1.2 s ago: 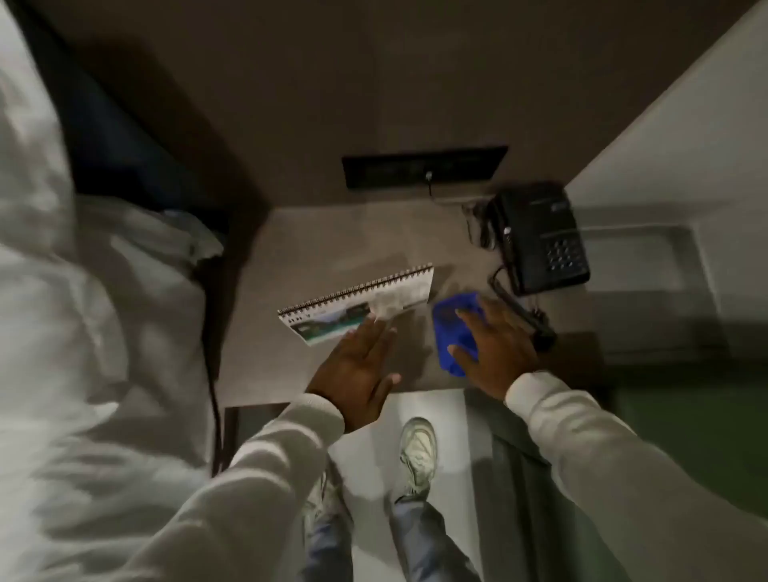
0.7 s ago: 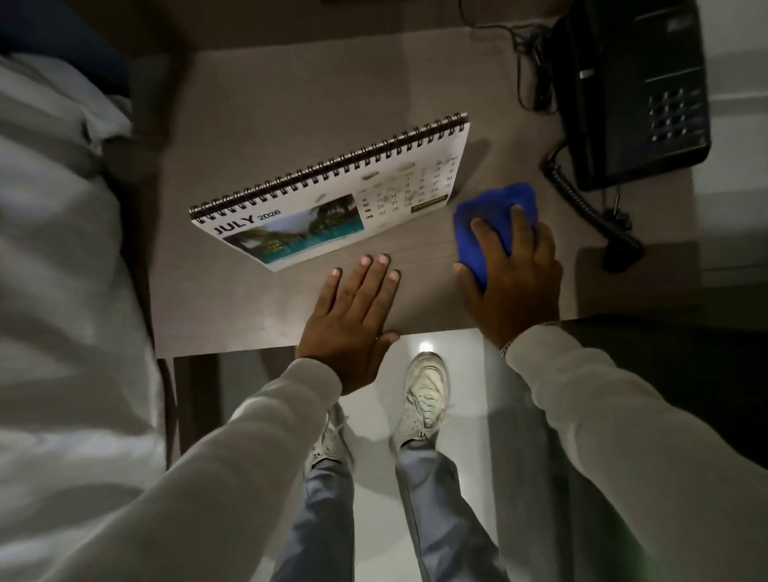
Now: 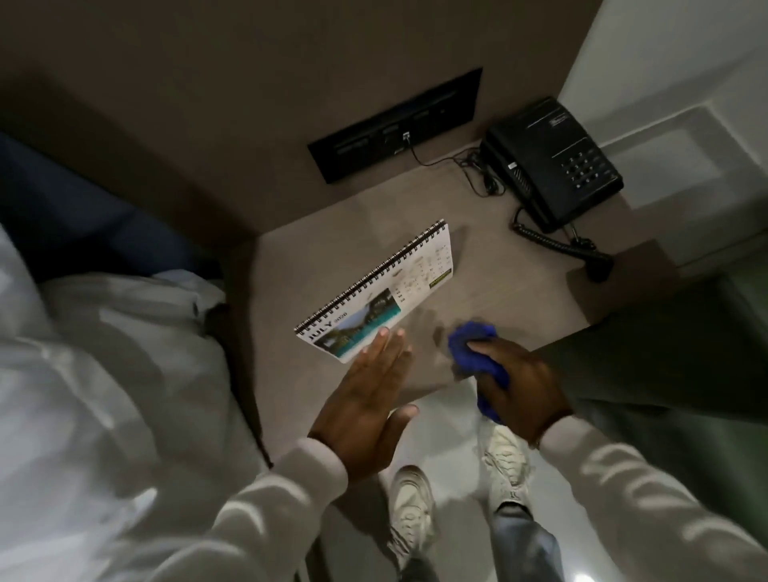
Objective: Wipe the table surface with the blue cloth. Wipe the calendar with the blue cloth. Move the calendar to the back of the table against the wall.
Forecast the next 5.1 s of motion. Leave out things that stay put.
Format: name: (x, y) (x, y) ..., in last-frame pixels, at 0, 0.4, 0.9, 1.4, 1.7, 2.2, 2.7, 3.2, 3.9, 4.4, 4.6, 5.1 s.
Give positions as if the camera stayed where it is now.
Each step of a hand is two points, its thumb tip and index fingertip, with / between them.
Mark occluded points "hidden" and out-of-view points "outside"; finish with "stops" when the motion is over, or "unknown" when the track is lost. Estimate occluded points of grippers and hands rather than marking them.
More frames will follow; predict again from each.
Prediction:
blue cloth: (479, 364) (448, 326) (430, 298) (412, 311) (446, 291) (413, 302) (399, 338) (435, 302) (442, 291) (410, 365) (483, 289) (507, 269)
spiral-bound desk calendar: (382, 294) (382, 294) (389, 296) (394, 292) (395, 293) (396, 291) (401, 297) (399, 297) (397, 298) (399, 295) (399, 294) (394, 286)
left hand: (416, 403)/(411, 343) (384, 329)/(389, 249) (384, 333)/(396, 252) (381, 330)/(393, 253) (381, 331)/(395, 252) (381, 330)/(394, 254) (384, 333)/(397, 257) (383, 331)/(394, 256) (380, 328)/(392, 257) (379, 329)/(393, 260) (387, 317)/(390, 254) (344, 292)/(296, 255)
right hand: (484, 378)/(473, 344) (440, 320)/(458, 285) (405, 291)/(423, 261) (369, 316)/(391, 288) (417, 287)/(435, 259) (361, 311)/(391, 287) (365, 340)/(389, 314) (415, 296)/(432, 277) (424, 286)/(442, 270) (403, 352)/(397, 319) (474, 310)/(473, 284) (474, 283)/(489, 240)

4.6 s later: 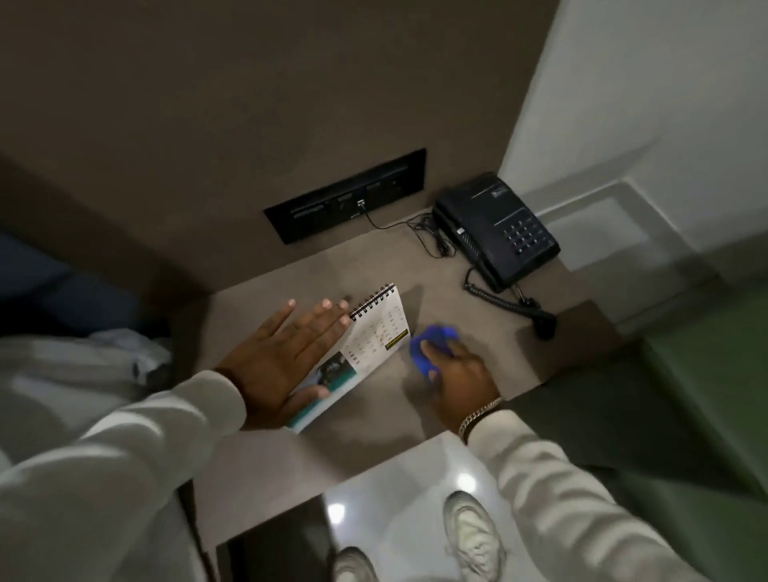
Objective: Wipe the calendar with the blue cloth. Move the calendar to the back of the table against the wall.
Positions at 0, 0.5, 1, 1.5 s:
blue cloth: (432, 350) (454, 331) (428, 365) (428, 365)
spiral-bound desk calendar: (348, 356) (342, 349) (296, 350) (259, 281)
left hand: (335, 381)/(340, 316) (289, 357)/(241, 318) (170, 372)/(235, 365) (148, 275)/(206, 282)
right hand: (426, 371)/(426, 344) (425, 343)/(440, 300) (355, 280)/(368, 269) (292, 227)/(336, 211)

